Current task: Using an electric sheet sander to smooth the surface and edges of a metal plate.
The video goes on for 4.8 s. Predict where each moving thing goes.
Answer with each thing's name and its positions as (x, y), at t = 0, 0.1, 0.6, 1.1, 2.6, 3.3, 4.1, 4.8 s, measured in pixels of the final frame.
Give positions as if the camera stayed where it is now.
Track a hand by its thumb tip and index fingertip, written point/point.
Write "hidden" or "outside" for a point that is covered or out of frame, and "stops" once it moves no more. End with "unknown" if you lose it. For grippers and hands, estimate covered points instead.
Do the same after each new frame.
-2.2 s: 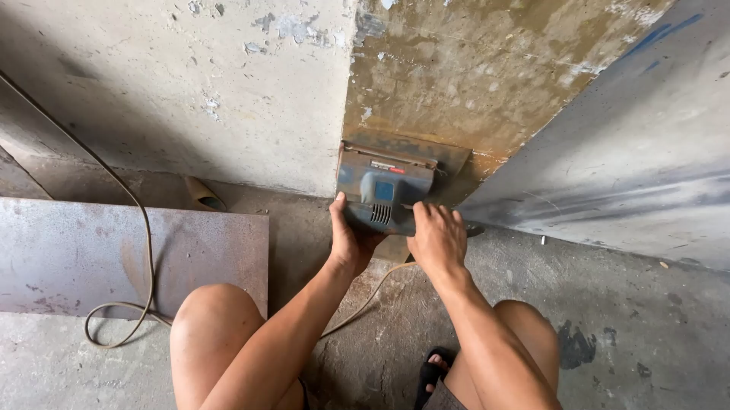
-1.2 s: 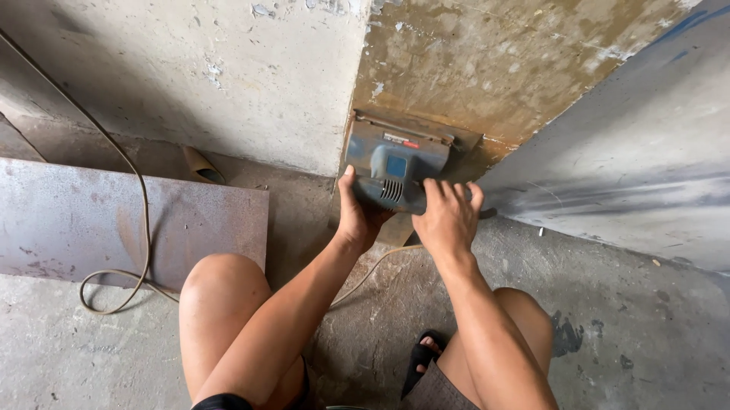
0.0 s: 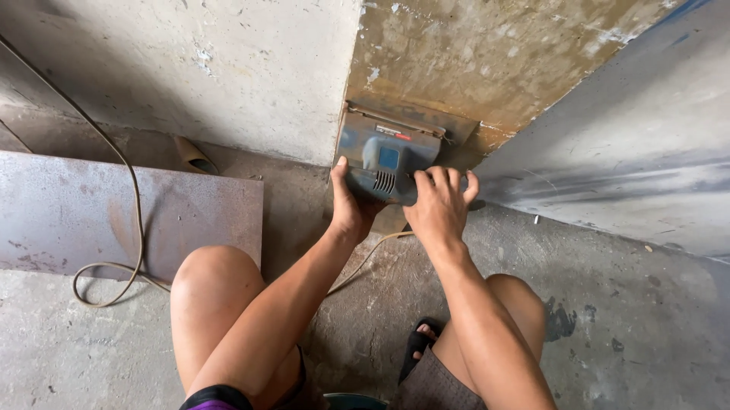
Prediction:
gray electric sheet sander: (388, 158) (391, 152) (394, 150) (395, 163) (376, 170) (486, 223) (646, 289) (551, 298)
small dark metal plate: (451, 142) (451, 142) (451, 142) (451, 142) (451, 142) (451, 142) (453, 200) (369, 268)
left hand: (342, 152)/(378, 160) (342, 146)/(382, 156) (346, 142)/(383, 151) (352, 158)/(387, 167) (335, 160)/(354, 169) (384, 186)/(383, 183) (420, 154)/(403, 118) (303, 196)/(283, 216)
right hand: (411, 190)/(418, 178) (413, 183)/(423, 167) (420, 179)/(428, 164) (413, 198)/(424, 186) (389, 220)/(395, 190) (486, 256)/(490, 262) (647, 340)/(604, 318) (563, 333)/(532, 331)

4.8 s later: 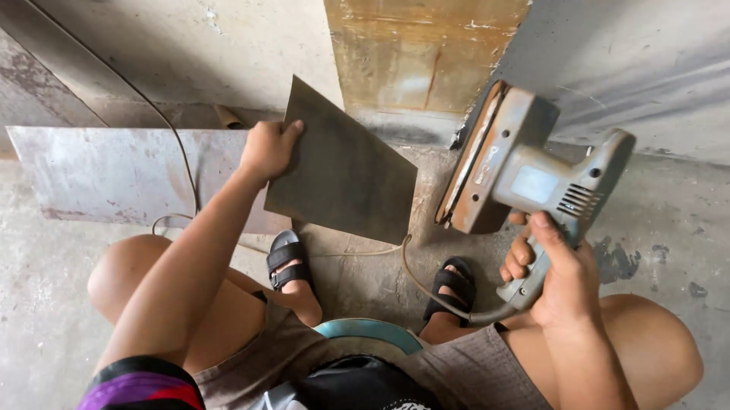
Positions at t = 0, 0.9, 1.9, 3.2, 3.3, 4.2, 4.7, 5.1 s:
gray electric sheet sander: (529, 184) (370, 176) (341, 157) (334, 156) (346, 153) (348, 160) (349, 158) (346, 149)
small dark metal plate: (340, 169) (303, 160) (286, 143) (277, 141) (278, 143) (276, 148) (286, 150) (283, 149)
left hand: (300, 123)/(288, 147) (264, 105)/(306, 97) (255, 113)/(312, 98) (254, 111)/(304, 96) (257, 112)/(303, 99) (258, 114)/(301, 99) (264, 114)/(302, 101) (264, 116)/(305, 102)
right hand: (538, 218)/(512, 223) (385, 190)/(380, 213) (358, 174)/(349, 195) (352, 169)/(345, 195) (361, 165)/(354, 189) (366, 167)/(371, 166) (356, 144)/(391, 113) (359, 132)/(381, 106)

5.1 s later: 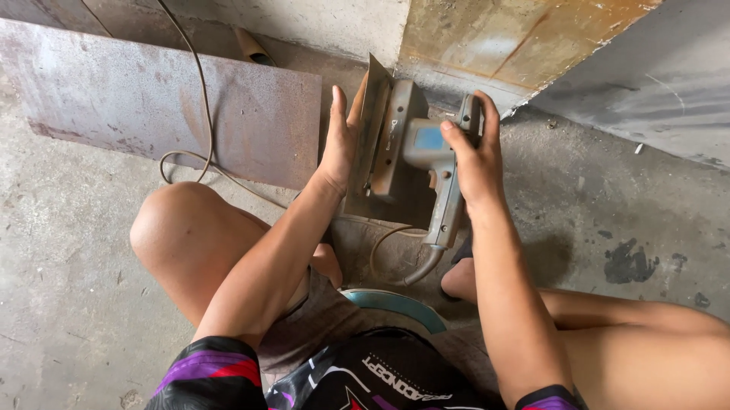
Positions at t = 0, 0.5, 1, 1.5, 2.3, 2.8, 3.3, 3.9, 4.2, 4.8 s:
gray electric sheet sander: (423, 141) (425, 141) (428, 135) (431, 125) (414, 138) (411, 127) (423, 113) (424, 103) (424, 120) (405, 158)
small dark metal plate: (366, 142) (367, 150) (369, 150) (370, 148) (357, 154) (354, 156) (363, 170) (362, 163) (361, 159) (363, 111)
left hand: (336, 89)/(377, 72) (328, 93)/(377, 76) (329, 91)/(372, 74) (329, 78)/(372, 69) (322, 81)/(365, 66) (321, 71)/(366, 60) (330, 75)/(366, 60) (328, 77)/(362, 62) (320, 68)/(361, 54) (299, 78)/(364, 61)
right hand: (448, 126)/(473, 95) (447, 124)/(477, 93) (448, 116)/(477, 83) (449, 105)/(483, 81) (434, 115)/(471, 78) (431, 98)/(469, 59) (447, 87)/(482, 51) (448, 78)/(484, 39) (447, 93)/(478, 63) (435, 137)/(462, 95)

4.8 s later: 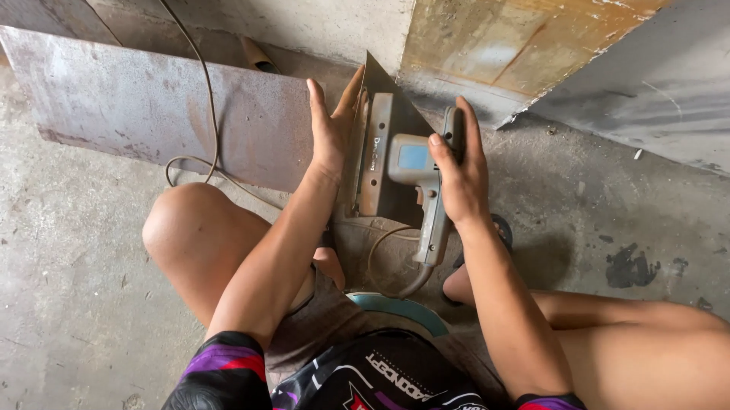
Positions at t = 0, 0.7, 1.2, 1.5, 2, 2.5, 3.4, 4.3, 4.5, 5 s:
gray electric sheet sander: (407, 158) (416, 150) (413, 183) (415, 188) (414, 202) (419, 190) (407, 209) (418, 193) (402, 219) (409, 202)
small dark metal plate: (367, 114) (369, 127) (389, 114) (392, 115) (394, 122) (397, 115) (398, 128) (395, 121) (399, 133) (394, 127)
left hand: (307, 83)/(368, 67) (307, 95)/(355, 76) (308, 94)/(352, 79) (310, 94)/(351, 82) (306, 91)/(343, 75) stops
right hand: (436, 137)/(462, 98) (447, 130)/(476, 99) (443, 165)/(465, 135) (445, 172)/(471, 140) (446, 191)/(473, 163) (453, 182)/(484, 156) (438, 195)/(463, 165) (450, 179)/(476, 152) (436, 209)/(459, 177) (441, 190)/(467, 163)

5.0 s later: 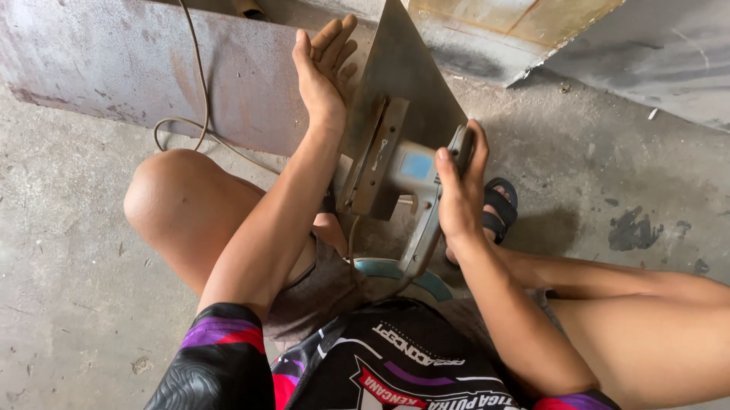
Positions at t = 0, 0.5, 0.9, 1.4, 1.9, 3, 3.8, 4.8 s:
gray electric sheet sander: (411, 165) (416, 153) (424, 149) (412, 170) (423, 171) (432, 155) (445, 154) (429, 157)
small dark metal plate: (395, 84) (398, 73) (394, 73) (396, 84) (392, 87) (391, 93) (397, 102) (391, 104)
left hand: (299, 37)/(336, 23) (302, 37)/(341, 24) (305, 37)/(342, 24) (303, 35)/(339, 23) (304, 36)/(339, 25) (309, 36)/(348, 26) (315, 29)/(350, 19) (360, 33)/(366, 24)
right hand: (444, 153)/(472, 123) (451, 139)/(480, 105) (458, 133)/(485, 103) (445, 156)/(472, 124) (451, 156)/(474, 128) (465, 134)/(490, 117) (478, 133)/(497, 122) (464, 134)/(480, 123)

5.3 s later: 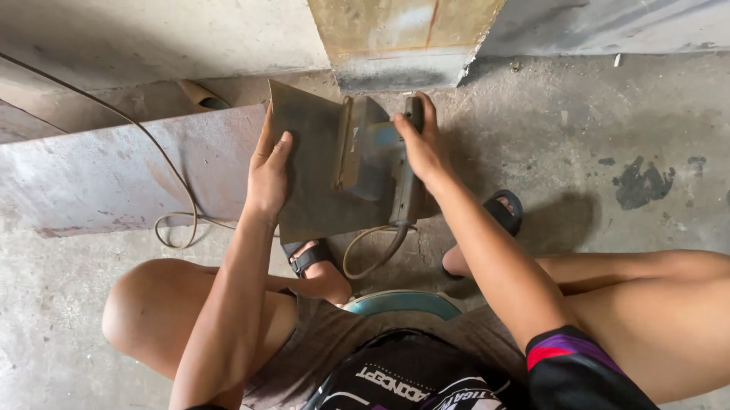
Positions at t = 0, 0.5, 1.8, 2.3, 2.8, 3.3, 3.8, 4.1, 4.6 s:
gray electric sheet sander: (380, 143) (381, 125) (420, 156) (441, 144) (428, 187) (413, 189) (411, 179) (418, 184) (412, 196)
small dark metal plate: (319, 165) (322, 188) (344, 230) (358, 229) (346, 237) (336, 241) (336, 221) (343, 222) (333, 202)
left hand: (289, 135)/(275, 104) (286, 159)/(278, 126) (323, 187)/(342, 146) (337, 199)/(352, 159) (335, 199)/(352, 158) (318, 195)/(341, 151) (314, 199)/(324, 155) (324, 208)/(323, 166) (310, 203)/(306, 167)
right hand: (393, 112)/(416, 92) (399, 92)/(431, 58) (460, 132)/(504, 50) (497, 129)/(547, 34) (477, 150)/(518, 66) (463, 174)/(498, 95) (454, 156)/(488, 87) (460, 174)/(492, 98) (449, 186)/(485, 123)

